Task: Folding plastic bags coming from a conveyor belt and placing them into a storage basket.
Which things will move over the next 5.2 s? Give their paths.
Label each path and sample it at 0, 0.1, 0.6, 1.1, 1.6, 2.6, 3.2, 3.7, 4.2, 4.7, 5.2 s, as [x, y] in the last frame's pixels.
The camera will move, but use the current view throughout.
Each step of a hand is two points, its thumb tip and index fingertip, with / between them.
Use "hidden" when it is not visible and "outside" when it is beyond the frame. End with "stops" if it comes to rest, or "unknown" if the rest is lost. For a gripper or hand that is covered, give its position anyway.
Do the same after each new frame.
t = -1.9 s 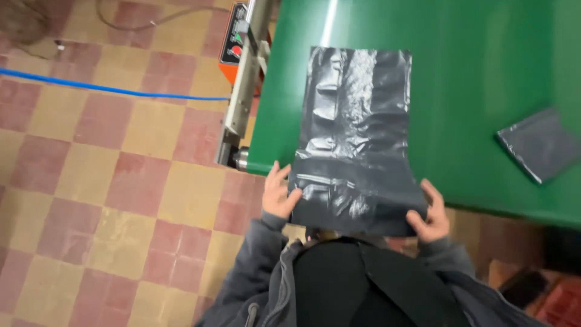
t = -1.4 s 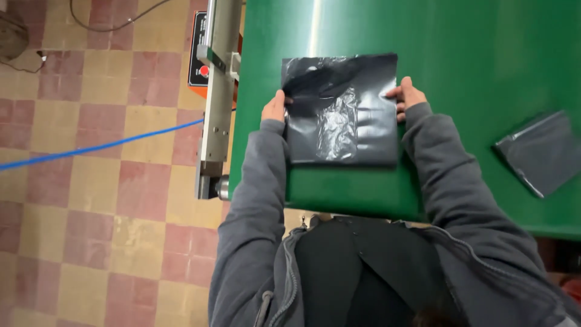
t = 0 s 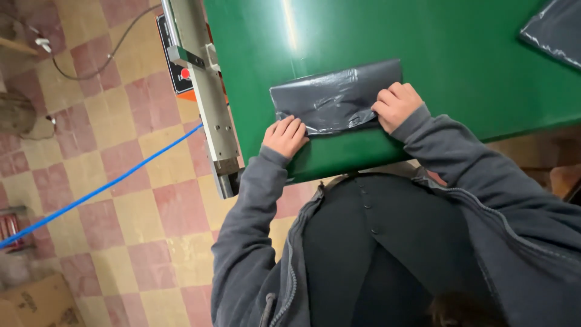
dark gray plastic bag: [338, 98] [336, 98] [365, 97] [378, 110] [456, 60] [549, 64] outside outside hidden hidden hidden
dark gray plastic bag: [556, 32] [556, 32] [556, 32] [556, 32] [556, 32] [453, 54] [543, 148] [580, 187] hidden hidden hidden
left hand: [304, 138]/[303, 122] [308, 136]/[305, 132] [324, 79]/[332, 92] [360, 95]/[355, 85] [430, 47]/[431, 28] [541, 68]/[552, 43] [524, 101]/[531, 93] [517, 93]/[519, 86] [521, 131]/[521, 113] [496, 142]/[511, 103] [567, 142]/[578, 126]
right hand: [379, 110]/[375, 108] [367, 127]/[354, 107] [382, 114]/[377, 109] [399, 117]/[405, 107] [470, 75]/[512, 45] [569, 62]/outside unknown

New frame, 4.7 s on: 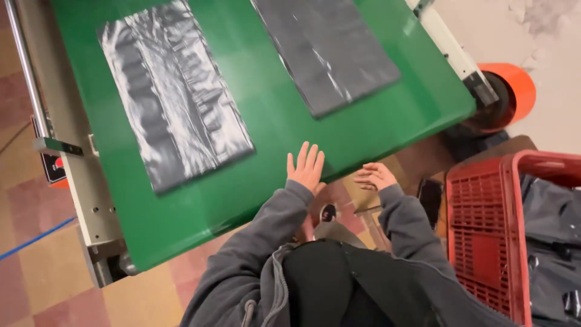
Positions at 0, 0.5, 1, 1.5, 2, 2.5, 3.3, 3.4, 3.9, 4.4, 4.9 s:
dark gray plastic bag: [327, 45] [338, 103] [320, 91] [322, 102] [319, 109] [334, 118] stops
dark gray plastic bag: [175, 95] [175, 95] [175, 95] [175, 95] [175, 95] [175, 95] [175, 95] [175, 95] [196, 167] [159, 146] [181, 129]
left hand: [324, 186]/[320, 152] [358, 178]/[361, 165] [267, 74]/[263, 69] [278, 78]/[255, 61] [248, 112]/[272, 114] [315, 163]/[313, 157] [281, 148]/[270, 151] [261, 185]/[256, 190] [173, 248]/[182, 257] [99, 190]/[116, 188] [131, 124]/[123, 117]
right hand: [369, 175]/[366, 166] [440, 158]/[432, 153] [351, 53]/[359, 37] [336, 64]/[341, 51] [358, 115]/[353, 110] [324, 164]/[314, 146] [366, 149]/[362, 152] [356, 183]/[344, 193] [263, 231]/[266, 234] [221, 166]/[215, 158] [196, 86]/[201, 80]

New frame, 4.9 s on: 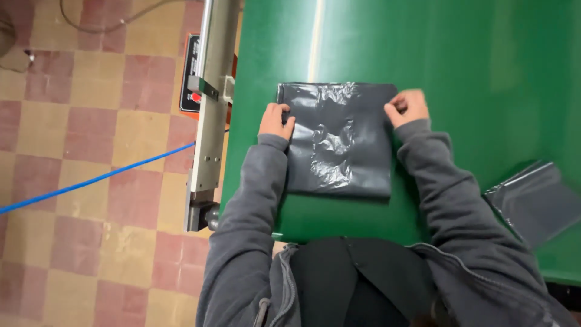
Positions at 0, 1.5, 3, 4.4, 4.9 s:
dark gray plastic bag: [536, 203] [536, 203] [467, 163] [539, 316] outside
dark gray plastic bag: [338, 140] [327, 176] [475, 163] outside outside
left hand: [293, 118]/[288, 108] [287, 204]/[286, 200] [477, 154]/[459, 138] [537, 325]/[555, 323] [499, 284]/[505, 275]
right hand: [385, 105]/[394, 100] [301, 217]/[297, 196] [506, 173]/[531, 172] outside outside

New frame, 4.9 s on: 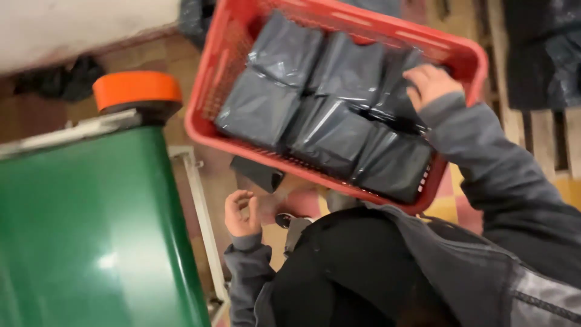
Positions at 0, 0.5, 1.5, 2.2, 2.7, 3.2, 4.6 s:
dark gray plastic bag: hidden outside [181, 216] [196, 170] [184, 181] [187, 193] [208, 192]
left hand: [256, 197]/[248, 191] [254, 236]/[242, 233] [266, 242]/[261, 233] [153, 192]/[155, 193] [148, 202]/[129, 206] [165, 234]/[183, 209] [213, 210]/[204, 210]

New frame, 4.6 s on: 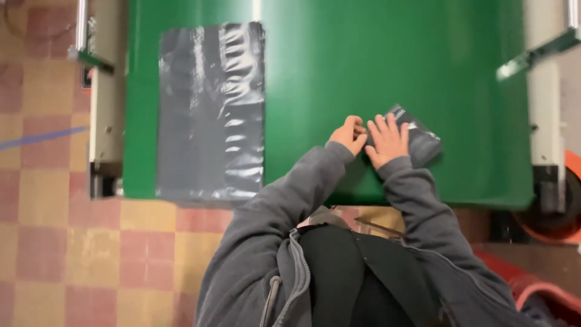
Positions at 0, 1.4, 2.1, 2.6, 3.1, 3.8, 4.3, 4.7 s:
dark gray plastic bag: [409, 138] [411, 134] [411, 134] [411, 134] [411, 134] [411, 134] [379, 127] [375, 138]
dark gray plastic bag: [212, 113] [272, 75] [260, 84] [258, 104] [271, 117] [296, 141] [384, 122] [373, 134]
left hand: [364, 136]/[358, 124] [203, 40]/[215, 51] [241, 71]/[251, 75] [194, 81]/[202, 77] [230, 151]/[232, 145] [282, 124]/[278, 115] [374, 107]/[359, 96] [366, 128]/[353, 109]
right hand: [365, 146]/[371, 121] [345, 44]/[321, 54] [292, 51]/[297, 36] [281, 121]/[277, 118] [238, 158]/[230, 143] [308, 154]/[315, 151] [407, 129]/[429, 131] [390, 145]/[416, 141]

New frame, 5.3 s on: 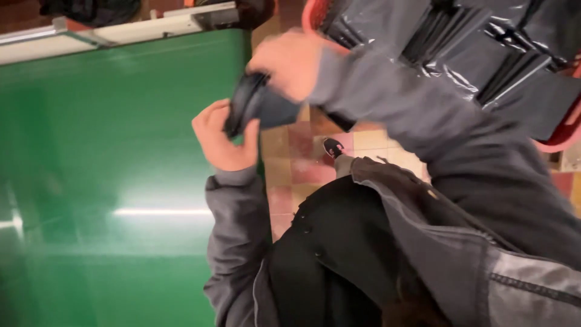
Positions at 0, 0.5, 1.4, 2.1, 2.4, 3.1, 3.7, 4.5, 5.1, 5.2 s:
dark gray plastic bag: [259, 104] outside hidden hidden hidden hidden hidden hidden hidden hidden
dark gray plastic bag: [263, 104] outside hidden hidden hidden hidden hidden hidden hidden hidden
dark gray plastic bag: hidden hidden hidden [148, 63] [191, 71] [193, 59] [193, 60] [195, 75] [236, 52] [237, 54]
left hand: [248, 118]/[222, 107] [310, 126]/[302, 113] [263, 140]/[252, 137] [252, 140]/[228, 127] [247, 113]/[237, 106] [154, 99]/[155, 100] [160, 93]/[150, 100] [212, 117]/[191, 122] [214, 64]/[242, 71] [219, 67]/[236, 76]
right hand: [272, 83]/[255, 70] outside unknown

